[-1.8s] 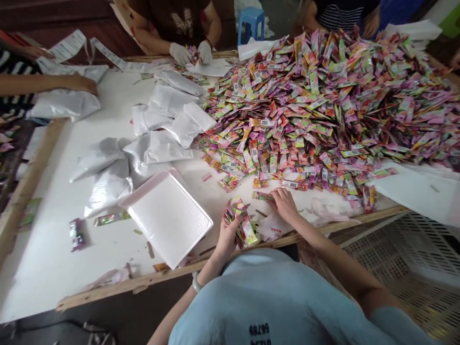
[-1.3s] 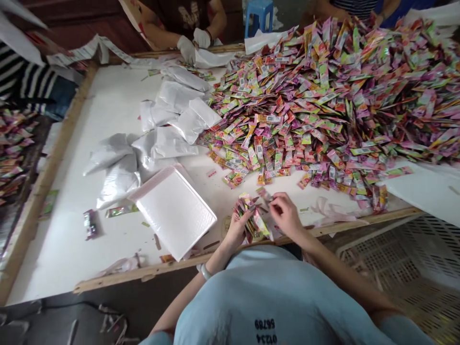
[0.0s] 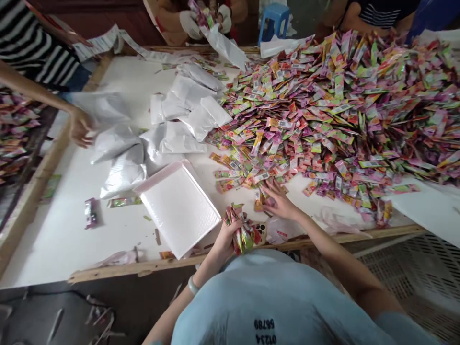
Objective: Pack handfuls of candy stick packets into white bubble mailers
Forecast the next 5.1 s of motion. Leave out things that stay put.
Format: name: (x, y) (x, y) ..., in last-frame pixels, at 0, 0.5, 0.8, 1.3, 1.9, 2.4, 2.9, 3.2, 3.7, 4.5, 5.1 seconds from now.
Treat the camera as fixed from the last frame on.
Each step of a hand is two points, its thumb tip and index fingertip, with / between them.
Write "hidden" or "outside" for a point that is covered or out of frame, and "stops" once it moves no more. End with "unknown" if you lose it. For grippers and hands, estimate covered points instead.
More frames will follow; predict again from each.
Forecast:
bunch of colorful candy stick packets: (242, 231) (247, 234) (250, 234) (250, 231) (251, 229) (248, 229) (245, 232) (248, 229) (251, 231) (254, 228) (252, 228)
left hand: (247, 221)/(243, 210) (254, 228)/(251, 214) (258, 229)/(253, 215) (260, 224)/(254, 216) (258, 220)/(252, 214) (255, 217)/(251, 215) (251, 220)/(245, 214) (249, 218)/(243, 213) (254, 220)/(248, 215) (256, 218)/(251, 212) (254, 215)/(250, 212)
right hand: (264, 202)/(261, 184) (279, 196)/(276, 181) (273, 184)/(270, 185) (285, 188)/(285, 181) (283, 200)/(283, 196) (276, 194)/(275, 188) (252, 232)/(246, 221) (262, 204)/(265, 199) (272, 181)/(278, 180) (284, 212)/(288, 208) (287, 204)/(280, 194)

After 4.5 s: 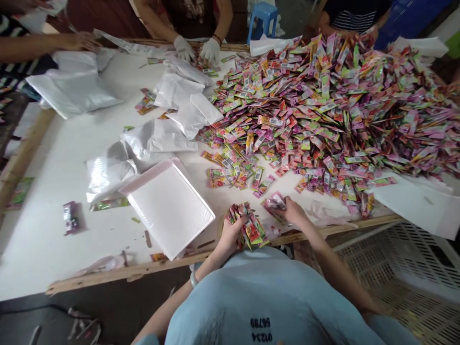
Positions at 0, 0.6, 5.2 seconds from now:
bunch of colorful candy stick packets: (248, 225) (246, 225) (259, 186)
white bubble mailer: (169, 207) (169, 207) (262, 191)
left hand: (251, 215)/(245, 210) (248, 213)/(244, 210) (238, 160)/(250, 161)
right hand: (277, 209)/(281, 205) (279, 201)/(272, 191) (270, 204)/(290, 186)

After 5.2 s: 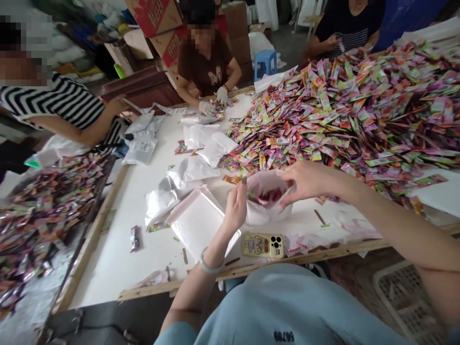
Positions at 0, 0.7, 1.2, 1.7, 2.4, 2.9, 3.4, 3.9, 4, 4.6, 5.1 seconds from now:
bunch of colorful candy stick packets: (267, 196) (274, 208) hidden hidden hidden hidden hidden hidden hidden hidden hidden
white bubble mailer: (266, 198) (273, 203) (279, 211) (293, 200) (301, 222) (292, 217) (185, 147) stops
bunch of colorful candy stick packets: hidden hidden hidden hidden hidden hidden (249, 190) (254, 184) (255, 191) (279, 218) (272, 236)
left hand: (245, 176)/(257, 175) (269, 216)/(268, 194) (266, 210)/(272, 206) (263, 191)/(266, 198) (259, 204)/(260, 208) (270, 217)/(258, 206) (237, 205)/(239, 188) (252, 193)/(251, 192) (257, 197)/(255, 196) (273, 217)/(274, 210) (277, 236)/(276, 228)
right hand: (277, 210)/(296, 193) (282, 193)/(278, 193) (275, 195)/(275, 200) (335, 225)/(326, 189) (302, 210)/(308, 216) (302, 202)/(303, 195) (269, 198)/(261, 194) (298, 190)/(300, 191) (300, 190)/(302, 191) (284, 213)/(289, 215) (280, 229)/(273, 206)

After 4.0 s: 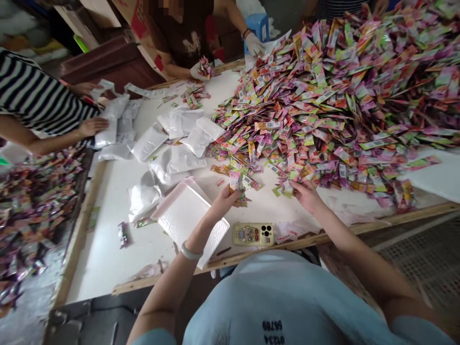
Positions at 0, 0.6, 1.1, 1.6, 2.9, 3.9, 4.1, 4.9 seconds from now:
bunch of colorful candy stick packets: (242, 185) (266, 213) (260, 230) (256, 234) (251, 216) (253, 214) (254, 214) (251, 228)
left hand: (244, 191)/(243, 190) (260, 213)/(262, 204) (265, 231)/(265, 221) (268, 241)/(264, 232) (258, 209)/(251, 205) (260, 213)/(256, 206) (262, 213)/(259, 206) (260, 222)/(256, 220)
right hand: (289, 181)/(291, 182) (272, 207)/(277, 209) (269, 223)/(261, 199) (253, 195)/(251, 187) (251, 173)/(257, 167) (278, 197)/(279, 203) (270, 217)/(272, 226) (268, 199)/(256, 185)

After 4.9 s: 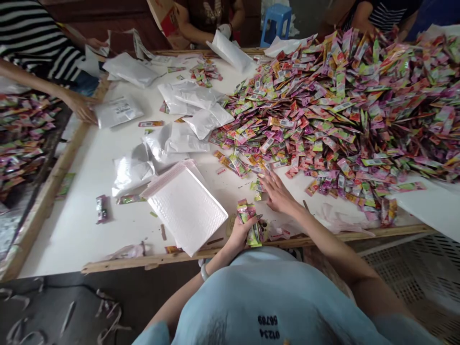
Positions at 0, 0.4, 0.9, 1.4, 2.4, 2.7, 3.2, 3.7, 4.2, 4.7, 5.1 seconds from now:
bunch of colorful candy stick packets: (250, 221) (248, 219) (249, 220) (249, 222) (262, 212) (265, 218) (264, 221) (253, 219) stops
left hand: (261, 217)/(255, 214) (259, 215)/(254, 211) (260, 216)/(254, 213) (258, 218)/(253, 214) (273, 222)/(266, 205) (276, 228)/(271, 213) (273, 227)/(267, 216) (263, 221)/(260, 213) stops
right hand: (268, 195)/(258, 180) (267, 175)/(263, 174) (270, 165)/(275, 160) (244, 169)/(247, 164) unknown

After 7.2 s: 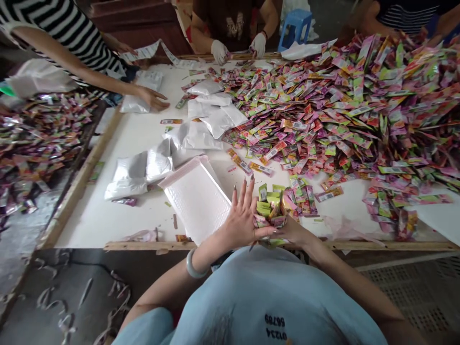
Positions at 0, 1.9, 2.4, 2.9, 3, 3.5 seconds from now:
bunch of colorful candy stick packets: (273, 209) hidden hidden hidden (283, 246) (269, 238)
white bubble mailer: (196, 197) (261, 242) (261, 242) (256, 247) (258, 253) (266, 234)
left hand: (279, 234)/(272, 203) (262, 221)/(269, 214) (262, 240)/(272, 241) (244, 258)/(261, 245) (245, 261)/(260, 234) (247, 261)/(259, 262)

